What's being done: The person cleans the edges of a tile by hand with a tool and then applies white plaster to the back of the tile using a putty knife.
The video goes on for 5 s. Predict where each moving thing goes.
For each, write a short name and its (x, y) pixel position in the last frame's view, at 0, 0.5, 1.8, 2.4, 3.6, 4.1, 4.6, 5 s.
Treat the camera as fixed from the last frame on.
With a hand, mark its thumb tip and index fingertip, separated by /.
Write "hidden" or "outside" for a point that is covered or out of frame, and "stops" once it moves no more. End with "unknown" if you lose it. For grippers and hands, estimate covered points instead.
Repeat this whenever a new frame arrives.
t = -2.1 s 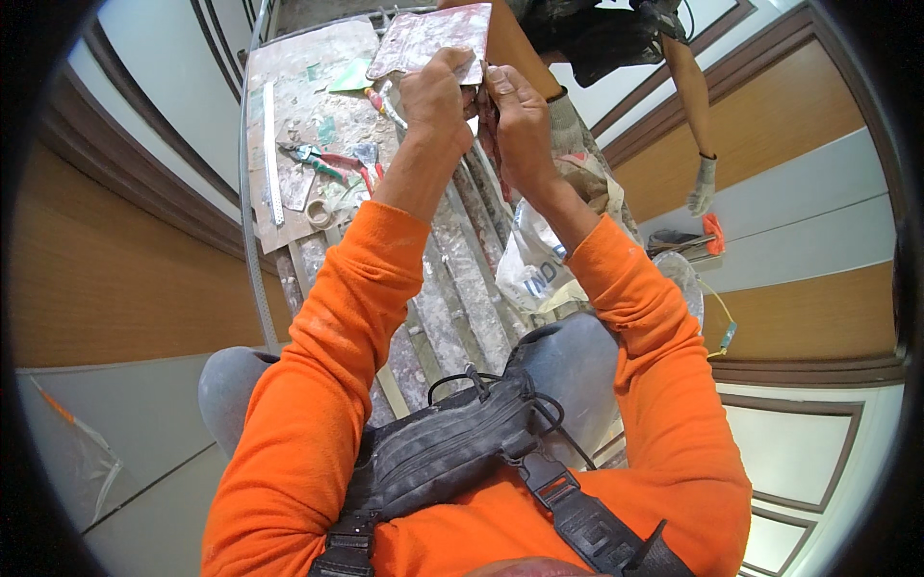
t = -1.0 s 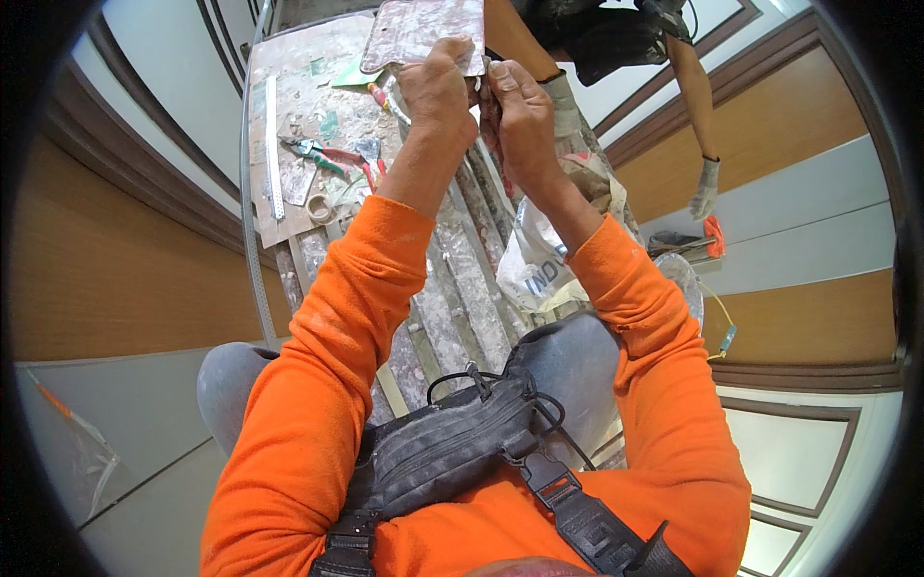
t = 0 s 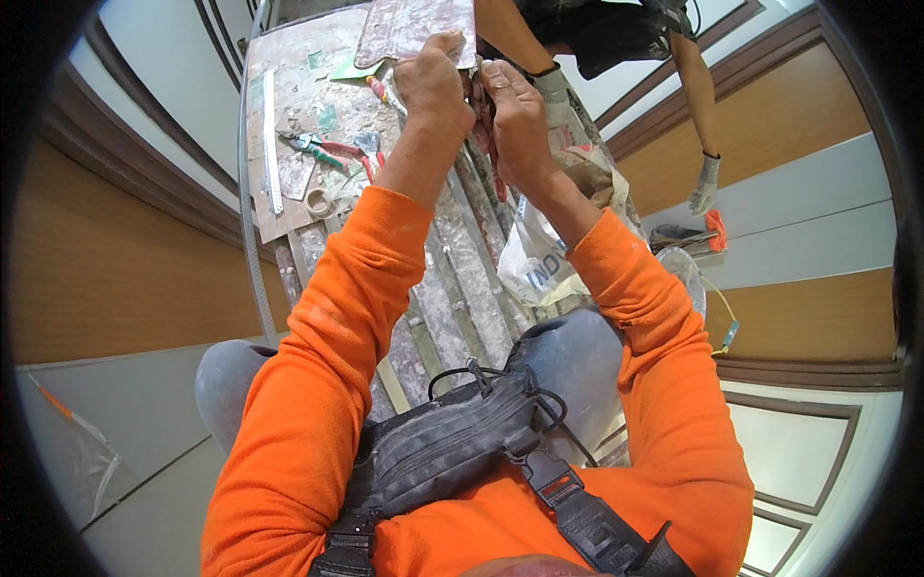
plaster-stained reddish flat tile-like plate: (417, 23) (423, 24) (414, 25) (417, 24) (442, 18) (419, 18) (424, 22) (399, 17)
red utility knife: (488, 127) (498, 119) (483, 125) (482, 127) (512, 85) (473, 71) (486, 61) (455, 96)
left hand: (448, 32)/(452, 37) (460, 33)/(458, 44) (444, 29)/(450, 37) (448, 25)/(452, 36) (452, 23)/(457, 28) (434, 42)/(434, 39) (439, 25)/(450, 27) (416, 17)/(428, 26)
right hand: (489, 67)/(475, 91) (496, 61)/(483, 86) (492, 68)/(474, 91) (485, 72)/(470, 95) (505, 54)/(499, 64) (466, 83)/(472, 87) (483, 69)/(479, 73) (456, 98)/(459, 108)

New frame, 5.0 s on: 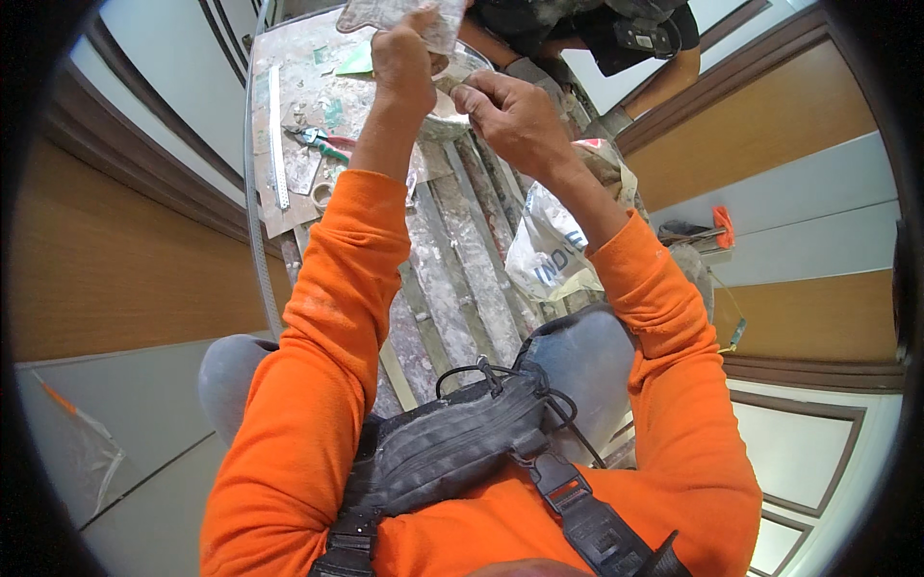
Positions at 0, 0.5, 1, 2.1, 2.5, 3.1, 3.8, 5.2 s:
plaster-stained reddish flat tile-like plate: (404, 9) (501, 25) (458, 91) (433, 136) (429, 137) (431, 142) (487, 119) (437, 73)
red utility knife: (462, 87) (564, 52) (551, 131) (515, 77) (509, 75) (527, 75) (535, 81) (529, 128)
left hand: (421, 8)/(434, 17) (467, 6)/(497, 66) (463, 18)/(442, 13) (466, 62)/(462, 65) (464, 65)/(464, 67) (465, 62)/(463, 63) (488, 33)/(478, 42) outside/(376, 9)
right hand: (463, 89)/(466, 99) (527, 50)/(547, 47) (504, 66)/(508, 88) (510, 76)/(508, 64) (511, 76)/(508, 68) (518, 80)/(519, 61) (513, 70)/(520, 48) (505, 52)/(482, 81)

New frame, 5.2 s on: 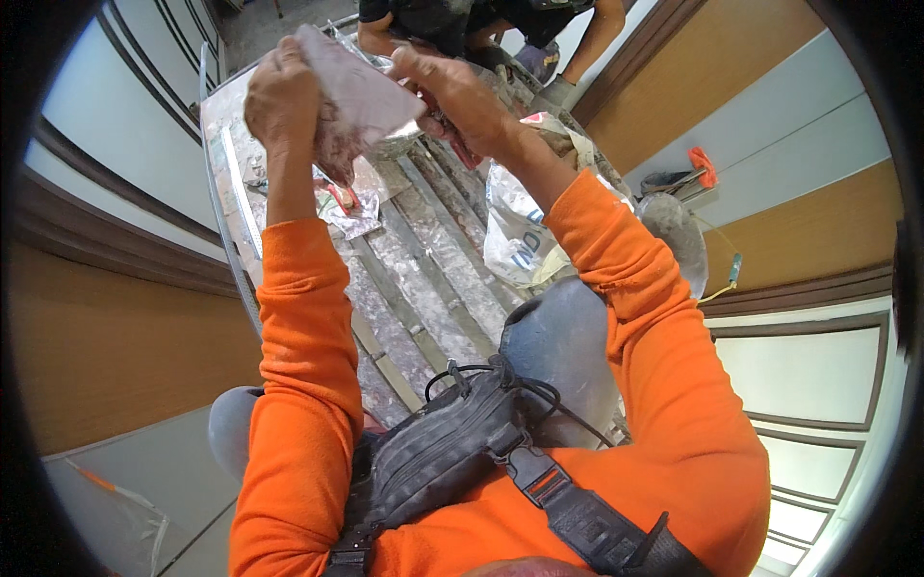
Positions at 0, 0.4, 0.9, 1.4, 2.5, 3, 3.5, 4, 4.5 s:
plaster-stained reddish flat tile-like plate: (351, 101) (362, 89) (369, 95) (354, 97) (435, 58) (384, 61) (350, 61) (451, 36) (453, 137)
red utility knife: (446, 127) (437, 108) (430, 84) (447, 99) (520, 40) (467, 84) (449, 59) (507, 74) (502, 112)
left hand: (286, 38)/(286, 57) (308, 56)/(311, 61) (361, 51)/(314, 53) (258, 64)/(294, 40) (342, 45)/(337, 28) (358, 52)/(370, 58) (322, 60)/(325, 50) (442, 64)/(467, 22) (451, 63)/(437, 56)
right hand: (399, 63)/(392, 95) (397, 66)/(412, 79) (394, 77)/(397, 79) (424, 48)/(420, 62) (494, 7)/(487, 14) (444, 27)/(438, 26) (413, 53)/(411, 54) outside/(491, 3) (474, 72)/(474, 92)

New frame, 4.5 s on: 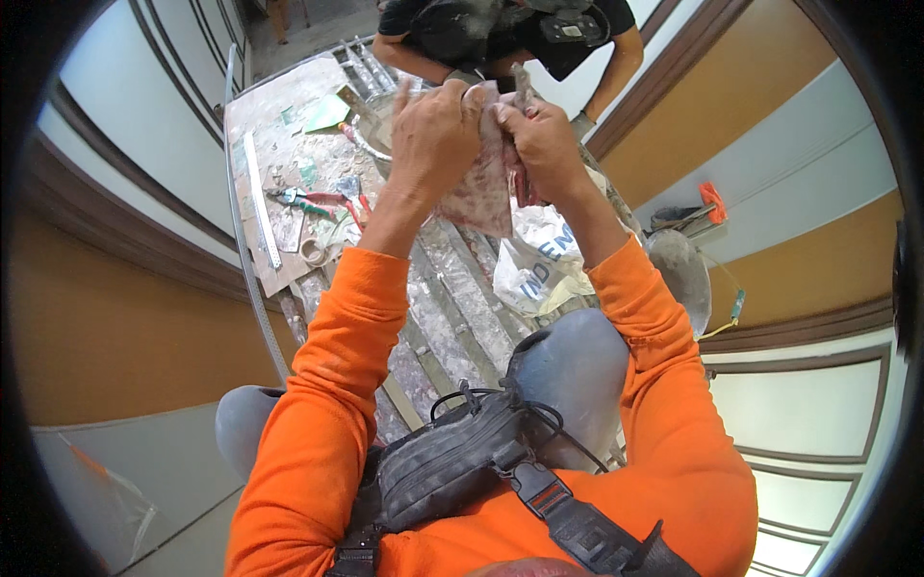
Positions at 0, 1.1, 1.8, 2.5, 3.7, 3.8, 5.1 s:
plaster-stained reddish flat tile-like plate: (474, 166) (461, 179) (309, 291) (312, 294) (309, 289) (308, 289) (317, 302)
red utility knife: (521, 144) (498, 127) (328, 224) (328, 214) (322, 212) (321, 210) (332, 200)
left hand: (476, 94)/(463, 85) (451, 83)/(445, 109) (242, 177)/(265, 207) (253, 179)/(273, 206) (247, 176)/(271, 203) (249, 177)/(273, 205) (261, 181)/(282, 211)
right hand: (497, 104)/(496, 123) (470, 122)/(472, 111) (315, 225)/(300, 214) (316, 209)/(301, 201) (310, 218)/(296, 203) (310, 217)/(296, 202) (317, 205)/(301, 189)

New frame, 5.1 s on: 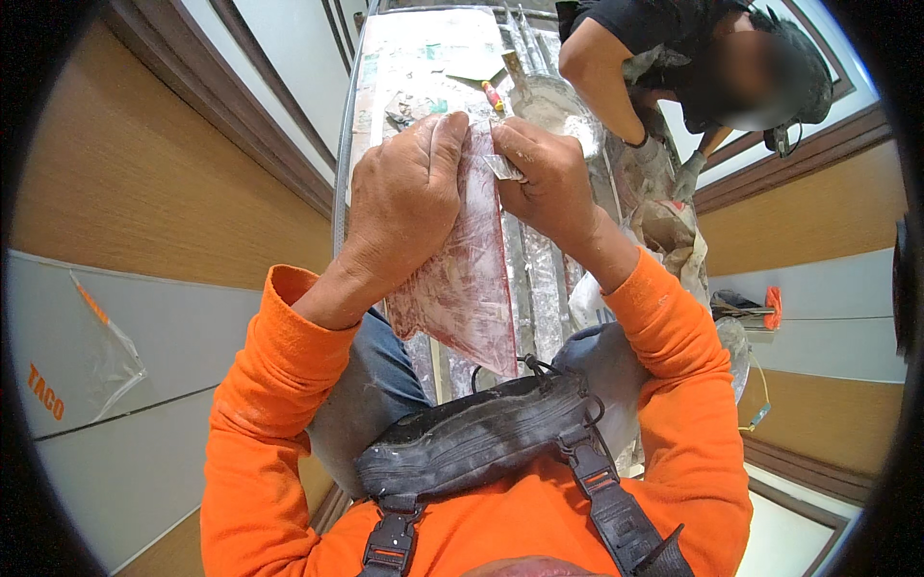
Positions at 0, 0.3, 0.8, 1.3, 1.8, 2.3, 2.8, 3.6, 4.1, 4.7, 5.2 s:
plaster-stained reddish flat tile-like plate: (459, 263) (461, 275) (458, 259) (457, 266) (472, 275) (465, 269) (465, 272) (438, 208) (505, 76) (441, 94) (451, 96)
red utility knife: (510, 170) (512, 158) (507, 161) (513, 164) (541, 131) (517, 161) (554, 123) (527, 191) (570, 159) (548, 95) (546, 89)
left hand: (456, 119)/(454, 155) (473, 132)/(466, 167) (458, 118)/(449, 150) (463, 123)/(460, 159) (476, 134)/(472, 171) (473, 129)/(460, 154) (480, 133)/(480, 172) (420, 92)/(410, 112) (503, 167)/(485, 172) (452, 126)/(455, 113) (460, 134)/(460, 113)
right hand: (489, 165)/(486, 144) (493, 144)/(497, 128) (486, 160)/(482, 137) (493, 160)/(492, 142) (514, 127)/(522, 118) (495, 157)/(495, 138) (532, 117)/(531, 110) (472, 174)/(473, 181) (555, 102)/(550, 114) (514, 131)/(524, 115) (532, 120)/(540, 115)

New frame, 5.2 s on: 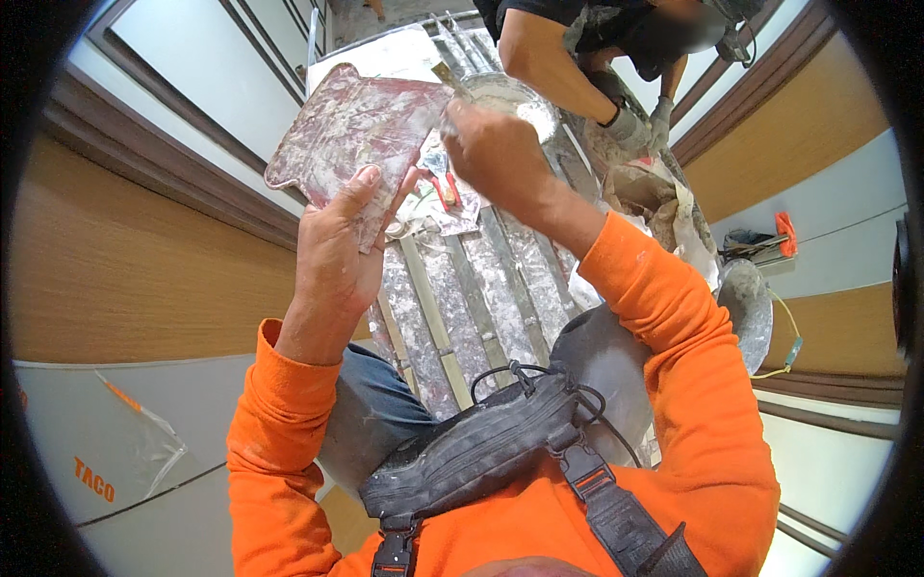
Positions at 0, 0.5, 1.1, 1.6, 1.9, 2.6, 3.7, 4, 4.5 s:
plaster-stained reddish flat tile-like plate: (357, 137) (363, 132) (352, 133) (358, 136) (351, 133) (337, 127) (316, 127) (403, 140) (429, 175)
red utility knife: (459, 92) (501, 101) (466, 90) (455, 102) (443, 107) (410, 150) (454, 124) (488, 152) (519, 166)
left hand: (373, 171)/(375, 149) (371, 170)/(376, 147) (359, 167)/(366, 148) (371, 170)/(374, 147) (361, 166)/(366, 146) (348, 158)/(350, 144) (298, 148)/(327, 126) (361, 156)/(409, 148) (434, 218)/(429, 151)
right hand: (455, 128)/(462, 120) (489, 103)/(496, 101) (467, 101)/(469, 111) (453, 119)/(463, 118) (434, 127)/(447, 124) (419, 155)/(422, 144) (441, 130)/(437, 127) (464, 93)/(451, 90) (476, 103)/(482, 116)

